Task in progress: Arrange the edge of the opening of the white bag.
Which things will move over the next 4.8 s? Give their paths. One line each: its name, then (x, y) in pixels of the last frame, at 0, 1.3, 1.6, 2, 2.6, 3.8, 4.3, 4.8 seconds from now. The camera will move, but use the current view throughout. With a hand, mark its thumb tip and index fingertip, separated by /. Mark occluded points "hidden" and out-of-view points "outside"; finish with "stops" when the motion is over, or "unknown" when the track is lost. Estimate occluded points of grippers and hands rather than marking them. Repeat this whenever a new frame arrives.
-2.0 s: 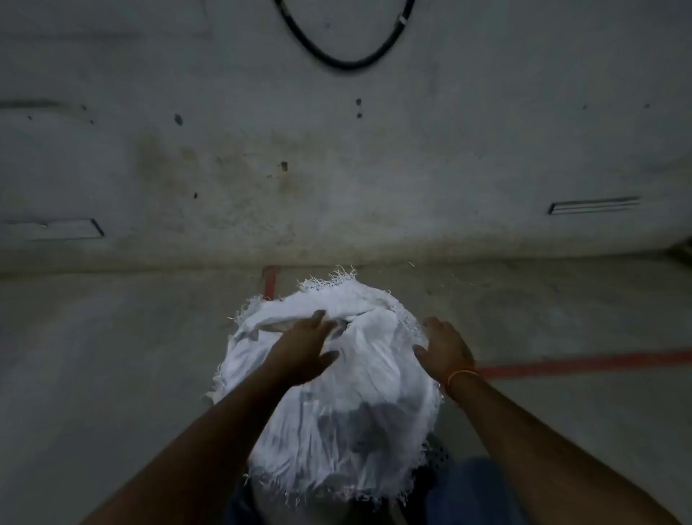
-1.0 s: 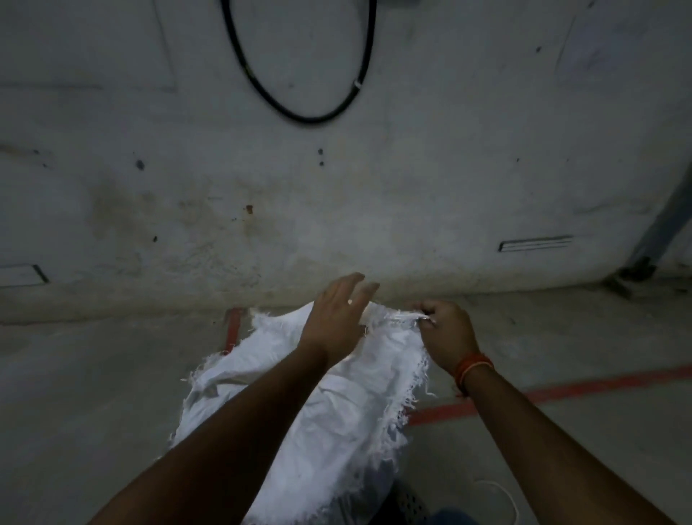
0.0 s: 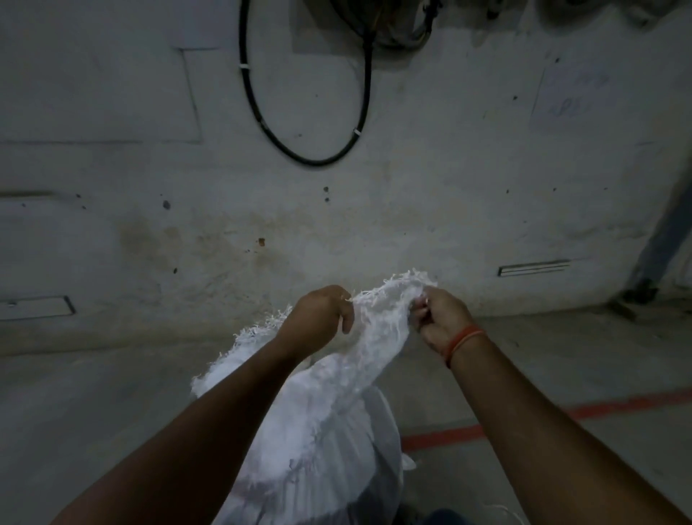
white woven sack: (314, 417) (326, 447) (323, 404) (315, 372) (312, 349) (306, 383) (306, 376) (295, 397)
left hand: (330, 317)/(345, 328) (381, 345)/(370, 328) (334, 327)/(340, 314) (314, 272)/(296, 292) (305, 296)/(305, 279) (304, 323)/(295, 317) (319, 294)/(312, 292) (310, 322)/(302, 288)
right hand: (417, 298)/(421, 290) (412, 255)/(418, 255) (414, 263)/(408, 258) (412, 282)/(411, 264) (371, 274)/(359, 279) (352, 297)/(348, 285) (356, 300)/(354, 294) (324, 311)/(329, 293)

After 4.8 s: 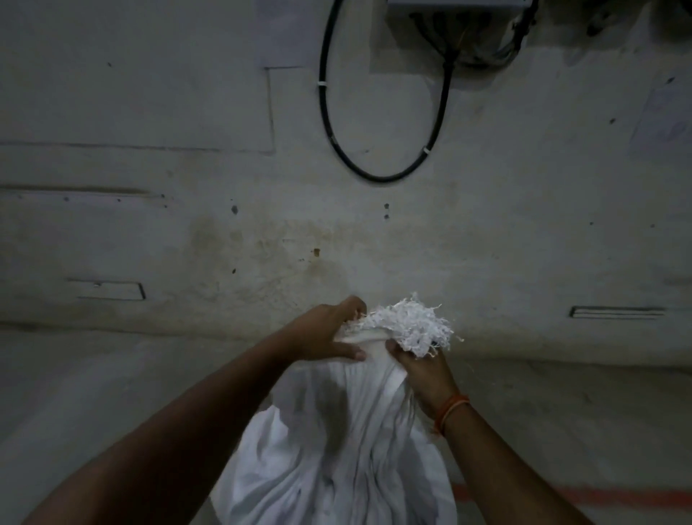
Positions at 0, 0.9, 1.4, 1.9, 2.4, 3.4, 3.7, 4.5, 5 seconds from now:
white woven sack: (348, 433) (346, 440) (345, 450) (347, 468) (348, 470) (348, 465) (350, 444) (339, 432) (335, 423)
left hand: (371, 352)/(364, 313) (324, 309)/(326, 291) (338, 372)/(325, 370) (361, 358)/(372, 340) (344, 385)/(322, 332) (351, 384)/(347, 360) (365, 341)/(343, 344) (307, 322)/(310, 317) (370, 269)/(361, 265)
right hand: (386, 342)/(392, 323) (404, 346)/(394, 342) (405, 352)/(394, 346) (404, 356)/(396, 351) (410, 358)/(402, 352) (410, 365)/(398, 359) (395, 348)/(382, 346) (394, 356)/(384, 354) (351, 339)/(354, 332)

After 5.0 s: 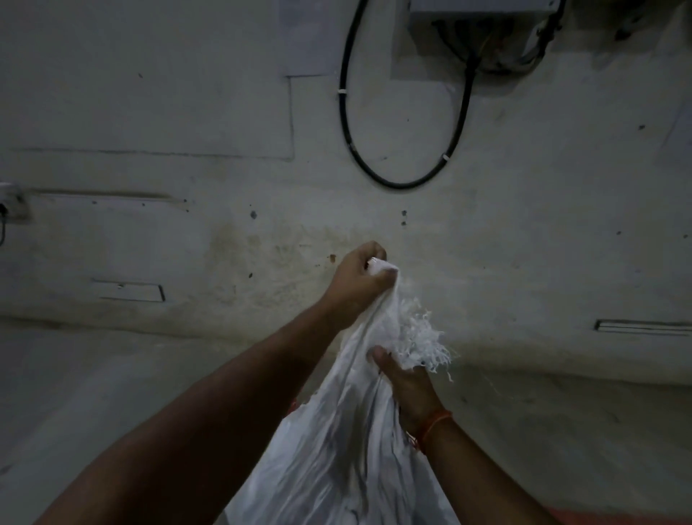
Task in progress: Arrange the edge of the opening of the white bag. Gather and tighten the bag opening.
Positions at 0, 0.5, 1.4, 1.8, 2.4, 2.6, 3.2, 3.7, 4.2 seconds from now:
white woven sack: (357, 433) (368, 427) (369, 428) (356, 418) (367, 486) (369, 483) (369, 472) (368, 489) (362, 482)
left hand: (393, 276)/(385, 272) (379, 352)/(356, 327) (384, 323)/(382, 319) (381, 318)/(361, 305) (396, 405)/(394, 367) (388, 397)/(385, 376) (387, 392)/(370, 367) (391, 468)/(379, 414) (389, 474)/(394, 441)
right hand: (373, 347)/(375, 339) (387, 339)/(375, 338) (372, 376)/(422, 342) (368, 338)/(368, 336) (361, 339)/(362, 349) (380, 370)/(387, 351) (368, 413)/(374, 402) (370, 393)/(367, 405) (366, 398)/(376, 394)

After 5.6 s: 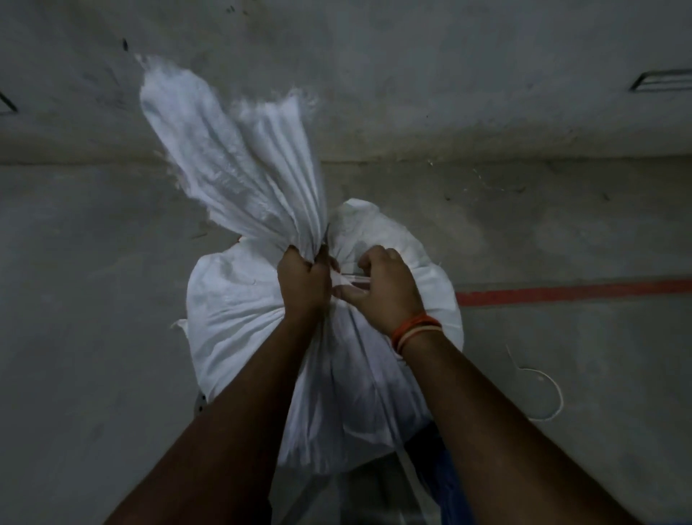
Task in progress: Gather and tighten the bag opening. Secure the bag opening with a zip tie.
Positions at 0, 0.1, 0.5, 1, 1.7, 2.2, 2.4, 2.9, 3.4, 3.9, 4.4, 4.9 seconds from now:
white woven sack: (330, 319) (330, 319) (334, 318) (332, 316) (337, 325) (341, 323) (332, 321) (296, 283) stops
white zip tie: (561, 401) (561, 401) (561, 401) (561, 401) (561, 401) (561, 401) (561, 401) (561, 401) (561, 401) (570, 381) (508, 175) (436, 151)
left hand: (325, 243)/(328, 261) (323, 243)/(329, 264) (322, 233)/(329, 250) (326, 224)/(336, 252) (333, 240)/(318, 250) (368, 266)/(312, 228) (359, 268)/(287, 218) (554, 326)/(550, 317) (535, 350)/(533, 357) (507, 337)/(515, 350) (522, 217)/(525, 225) (428, 214)/(440, 244)
right hand: (334, 290)/(358, 265) (331, 290)/(350, 253) (334, 287)/(332, 272) (338, 270)/(343, 281) (355, 278)/(351, 286) (376, 272)/(372, 270) (413, 272)/(407, 264) (574, 324)/(569, 317) (531, 422)/(536, 406) (509, 395)/(517, 391) (499, 276)/(489, 266) (440, 189)/(405, 215)

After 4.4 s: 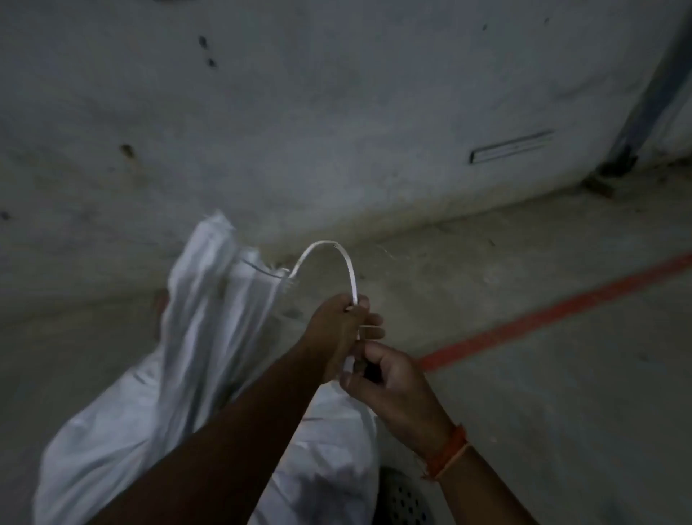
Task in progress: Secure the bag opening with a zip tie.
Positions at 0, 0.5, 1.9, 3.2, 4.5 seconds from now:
white woven sack: (189, 401) (189, 401) (235, 420) (215, 467) (166, 495)
white zip tie: (348, 265) (250, 270) (288, 318) (215, 435) (220, 452)
left hand: (364, 301)/(372, 307) (233, 338)/(245, 366) (173, 362)/(161, 346) (116, 462)/(130, 446) (161, 449)/(171, 459)
right hand: (339, 372)/(335, 362) (239, 311)/(216, 343) (288, 344)/(279, 357) (179, 464)/(187, 451) (232, 500)/(191, 463)

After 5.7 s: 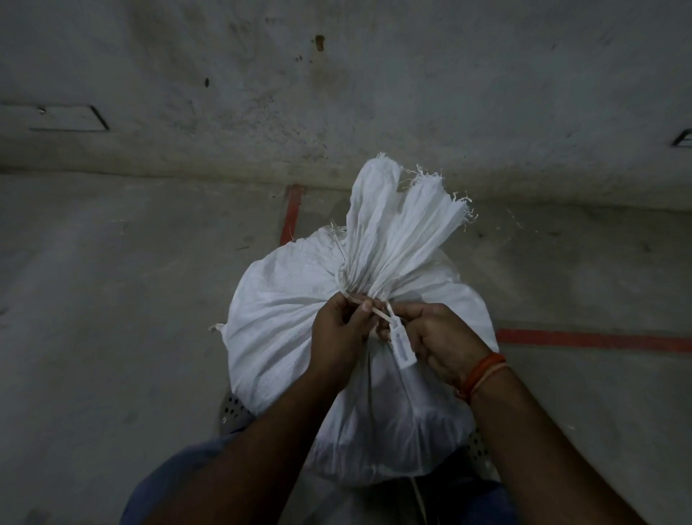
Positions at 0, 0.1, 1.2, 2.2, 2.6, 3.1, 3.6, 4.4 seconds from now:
white zip tie: (387, 317) (388, 317) (383, 318) (359, 308) (360, 298) stops
left hand: (366, 304)/(371, 307) (370, 309)/(371, 309) (378, 318)/(379, 320) (338, 309)/(345, 319) (347, 297)/(353, 299) (343, 294)/(347, 292) (349, 295)/(353, 298) (348, 295)/(348, 292)
right hand: (396, 337)/(380, 322) (404, 339)/(381, 323) (391, 325)/(382, 310) (402, 336)/(385, 331) (400, 349)/(371, 305) (376, 330)/(360, 321) (379, 308)/(382, 317) (363, 306)/(367, 306)

